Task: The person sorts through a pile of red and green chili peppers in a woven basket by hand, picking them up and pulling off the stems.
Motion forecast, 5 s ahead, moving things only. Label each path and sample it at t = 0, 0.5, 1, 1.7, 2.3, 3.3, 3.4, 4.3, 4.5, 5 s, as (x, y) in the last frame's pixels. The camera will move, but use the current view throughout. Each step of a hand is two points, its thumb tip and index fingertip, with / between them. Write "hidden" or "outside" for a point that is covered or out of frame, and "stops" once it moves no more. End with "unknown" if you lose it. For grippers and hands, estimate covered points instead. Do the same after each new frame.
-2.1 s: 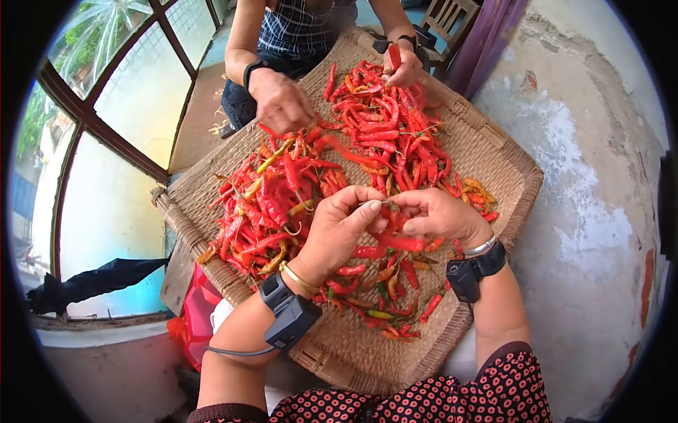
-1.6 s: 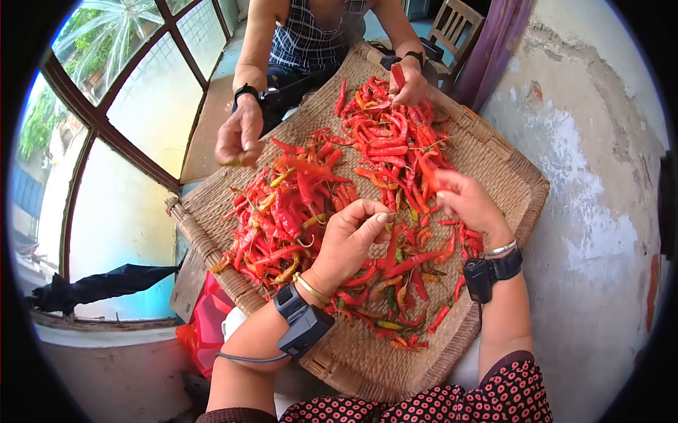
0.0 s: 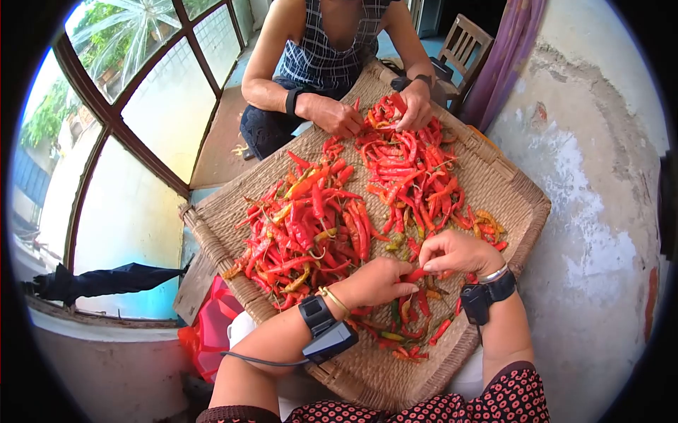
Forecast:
small red chili pepper: hidden hidden hidden (412, 255) (412, 225) hidden hidden hidden hidden hidden
left hand: (415, 285)/(409, 276) (395, 228)/(386, 195) (388, 292)/(377, 283) (409, 268)/(404, 265) (374, 257)/(366, 244) (404, 290)/(410, 272) (402, 297)/(407, 284) (377, 267)/(371, 260) (378, 262)/(373, 256) (385, 257)/(386, 247)
right hand: (426, 272)/(423, 271) (415, 246)/(412, 232) (408, 279)/(408, 275) (429, 210)/(418, 201) (423, 233)/(419, 230) (408, 246)/(402, 241) (418, 235)/(413, 230) (415, 279)/(412, 269) (409, 283)/(407, 276) (413, 273)/(414, 267)

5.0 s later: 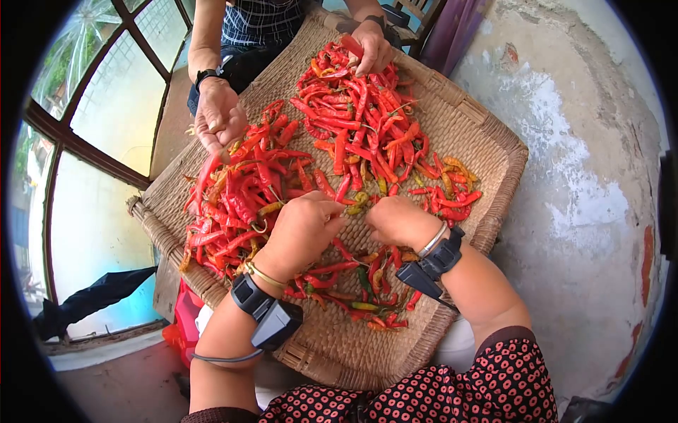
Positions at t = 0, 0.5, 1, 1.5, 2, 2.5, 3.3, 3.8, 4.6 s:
long green chili pepper: (381, 184) (381, 184) (384, 188) (396, 137) stops
curled green chili pepper: (359, 202) (359, 202) (359, 202) (359, 202) (359, 202) (362, 216) (363, 129) stops
curved orange-red chili pepper: (324, 185) (324, 185) (324, 185) (324, 185) (324, 185) (324, 185) (340, 201) (351, 168) (368, 158)
slim orange-red chili pepper: hidden hidden (389, 233) (389, 233) (395, 194) hidden hidden hidden hidden
left hand: (338, 222)/(338, 210) (343, 216)/(346, 193) (337, 242)/(331, 228) (329, 263)/(324, 253) (331, 260)/(326, 251) (329, 243)/(329, 238) (325, 213)/(325, 195) (344, 257)/(332, 253) (338, 264)/(332, 260)
right hand: (378, 235)/(378, 227) (377, 237)/(386, 227) (394, 219)/(402, 214) (369, 209)/(380, 202) (395, 164)/(396, 172) (368, 215)/(362, 204) (353, 214)/(353, 200) (373, 174)/(372, 176) (404, 204)/(403, 202)

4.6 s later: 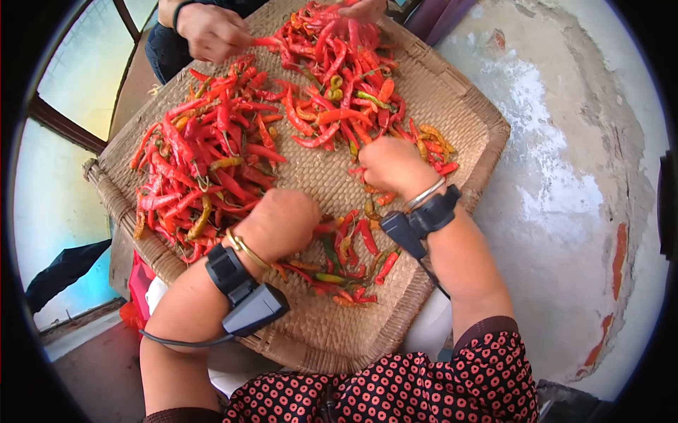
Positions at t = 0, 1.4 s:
left hand: (302, 229)/(295, 225) (316, 198)/(307, 143)
right hand: (376, 167)/(374, 166) (353, 158)/(354, 151)

